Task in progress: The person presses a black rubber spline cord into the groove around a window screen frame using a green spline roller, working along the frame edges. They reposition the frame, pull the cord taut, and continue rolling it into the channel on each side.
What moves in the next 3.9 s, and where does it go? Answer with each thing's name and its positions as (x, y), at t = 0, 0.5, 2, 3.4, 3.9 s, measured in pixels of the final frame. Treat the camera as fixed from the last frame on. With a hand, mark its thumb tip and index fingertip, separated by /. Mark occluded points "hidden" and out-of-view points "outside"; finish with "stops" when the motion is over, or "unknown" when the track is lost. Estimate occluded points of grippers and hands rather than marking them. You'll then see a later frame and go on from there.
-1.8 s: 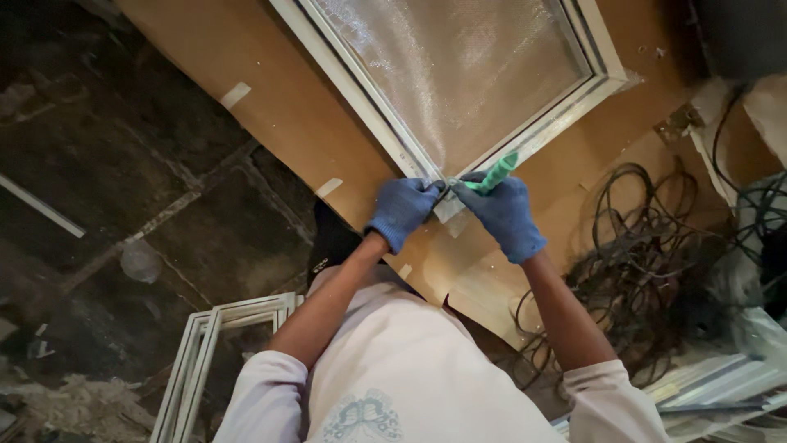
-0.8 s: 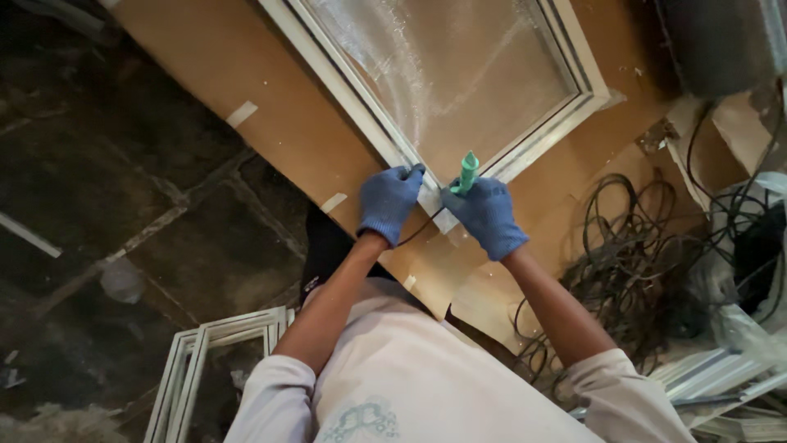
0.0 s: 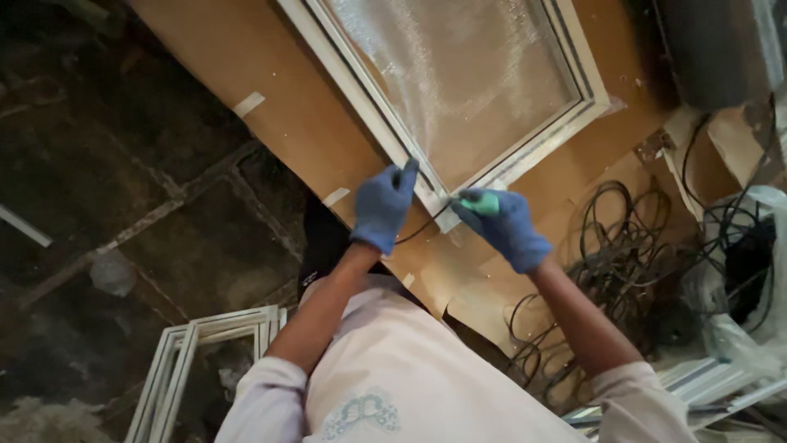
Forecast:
green spline roller: (481, 204) (479, 228) (478, 224) (483, 237) (464, 220)
black rubber spline cord: (418, 230) (418, 230) (393, 129) (401, 132) (409, 134)
white window screen frame: (445, 68) (457, 84) (442, 71) (433, 61) (436, 77)
left hand: (416, 161)/(401, 186) (408, 245)/(423, 273) (427, 146)/(414, 143) (420, 136)/(408, 140) (417, 124)/(402, 113)
right hand: (456, 206)/(461, 197) (465, 214)/(464, 205) (455, 216)/(462, 208) (455, 223)/(461, 219) (442, 214)/(448, 209)

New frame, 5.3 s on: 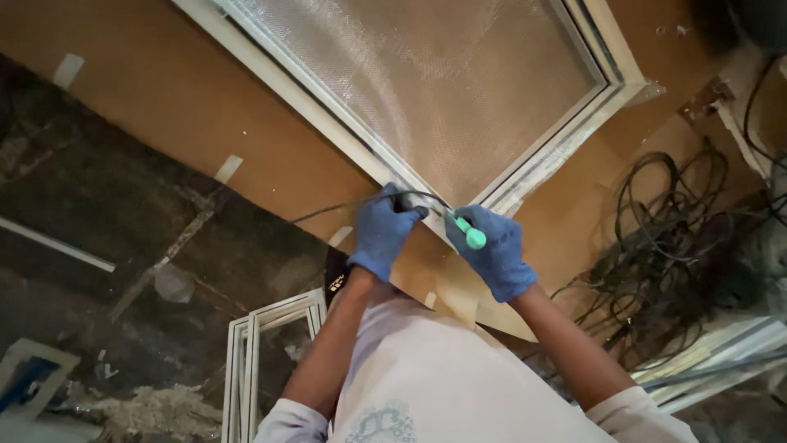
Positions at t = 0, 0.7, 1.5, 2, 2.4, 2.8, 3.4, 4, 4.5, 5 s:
green spline roller: (469, 231) (471, 236) (510, 247) (480, 251) (510, 240) (493, 162) (468, 174) (476, 177) (471, 175) (473, 152)
black rubber spline cord: (375, 198) (375, 198) (375, 198) (375, 198) (412, 195) (438, 208) (429, 200) (430, 202) (425, 207) (429, 208)
white window screen frame: (424, 68) (423, 74) (444, 92) (444, 78) (440, 82) (440, 82) (438, 72) (424, 53) (422, 50) (419, 37)
left hand: (426, 209)/(406, 205) (428, 208)/(417, 210) (436, 194)/(416, 201) (438, 191)/(416, 200) (421, 202)/(402, 185) (429, 231)/(430, 227) (422, 172)/(406, 188) (425, 177)/(408, 193) (413, 171)/(410, 190) (410, 210)/(402, 201)
right hand: (449, 223)/(458, 218) (454, 228)/(464, 228) (495, 224)/(485, 216) (479, 221)/(479, 221) (475, 245)/(474, 232) (455, 179)/(456, 167) (443, 190)/(452, 177) (446, 192)/(451, 180) (439, 191)/(445, 182) (436, 170)/(435, 160)

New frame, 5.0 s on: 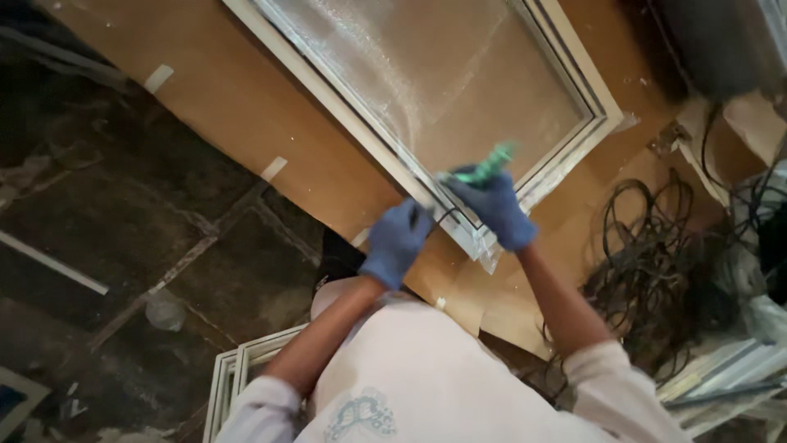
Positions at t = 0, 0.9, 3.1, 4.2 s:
green spline roller: (482, 170) (476, 224) (468, 260) (538, 257)
black rubber spline cord: (444, 215) (423, 160) (349, 138) (366, 101)
white window screen frame: (430, 80) (430, 80) (434, 120) (437, 63)
left hand: (426, 219)/(418, 212) (435, 160)/(431, 157) (302, 42)/(291, 36) outside
right hand: (450, 184)/(449, 176) (460, 224)/(467, 218) (457, 257)/(463, 242) (511, 254)/(520, 271)

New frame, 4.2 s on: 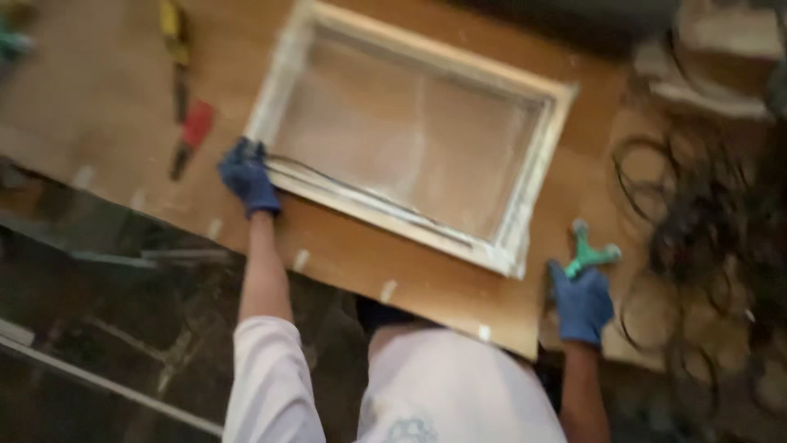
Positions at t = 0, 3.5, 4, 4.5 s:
green spline roller: (585, 255) (494, 253) (478, 243) (461, 236)
black rubber spline cord: (357, 188) hidden (348, 206) hidden
white window screen frame: (408, 138) hidden (405, 159) hidden
right hand: (553, 262)/(577, 277) (494, 262)/(496, 243) (471, 248)/(476, 239) (464, 248)/(469, 238)

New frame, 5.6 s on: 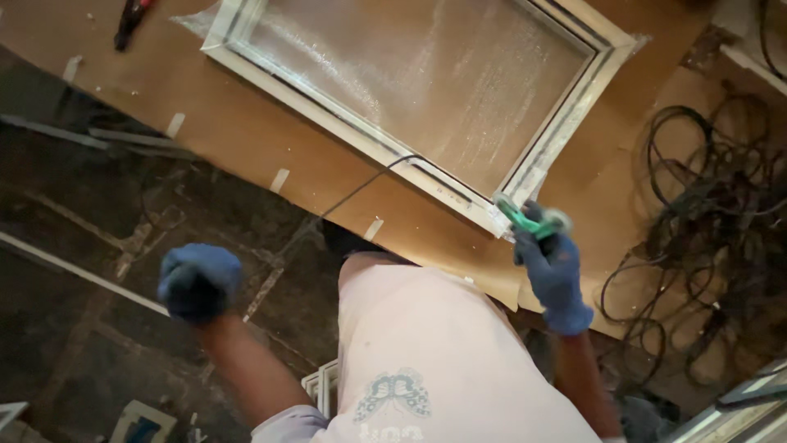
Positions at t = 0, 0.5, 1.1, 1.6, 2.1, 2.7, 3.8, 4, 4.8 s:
green spline roller: (531, 224) (454, 139) (436, 141) (378, 98) (477, 160) (458, 179) (432, 164) (419, 155) (467, 182)
black rubber spline cord: (369, 181) (369, 181) (399, 164) (402, 167) (380, 180) (360, 113) (343, 111) (335, 105) (342, 106)
left hand: (187, 264)/(221, 270) (245, 195)/(211, 189) (388, 160)/(391, 174) (394, 161)/(396, 176) (382, 207)/(400, 222) (353, 108)/(346, 105) (310, 83)/(304, 97) (309, 79)/(302, 95) (285, 66)/(269, 69)
right hand: (523, 236)/(528, 209) (450, 151)/(461, 145) (438, 151)/(446, 144) (381, 111)/(387, 109) (467, 168)/(477, 159) (456, 188)/(461, 171) (431, 173)/(437, 163) (421, 168)/(427, 157) (459, 185)/(467, 176)

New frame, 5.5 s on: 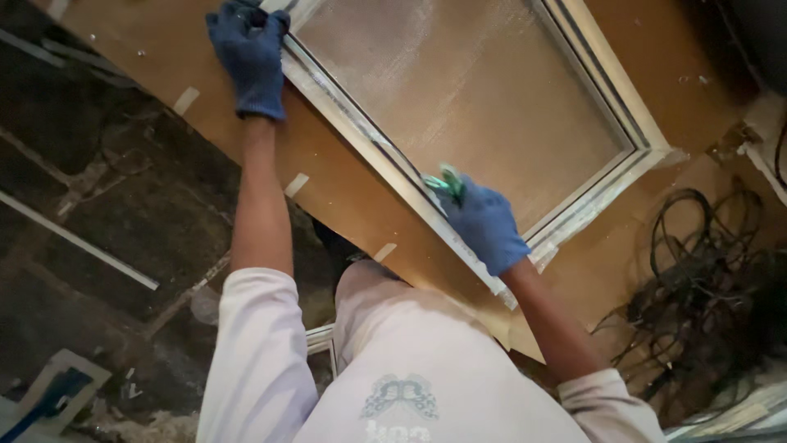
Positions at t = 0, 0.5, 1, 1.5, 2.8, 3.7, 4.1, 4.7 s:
green spline roller: (448, 185) (422, 185) (446, 206) (517, 302) (501, 246) (479, 240) (461, 236) (521, 267)
black rubber spline cord: (350, 105) (341, 103) (347, 105) (381, 172) (414, 230) (360, 169) (355, 174) (375, 178)
white window screen frame: (465, 105) (471, 122) (472, 114) (475, 136) (493, 156) (484, 148) (487, 154) (482, 146)
left hand: outside/(267, 13) (291, 20)/(275, 37) (291, 8)/(273, 23) (290, 89)/(285, 106) (337, 305)/(350, 311) (276, 120)/(280, 121) (274, 124)/(282, 125) (276, 117)/(279, 122)
right hand: (445, 200)/(451, 179) (423, 196)/(433, 189) (441, 217)/(453, 210) (509, 306)/(527, 290) (493, 253)/(500, 239) (477, 248)/(481, 232) (458, 243)/(461, 229) (513, 272)/(517, 254)

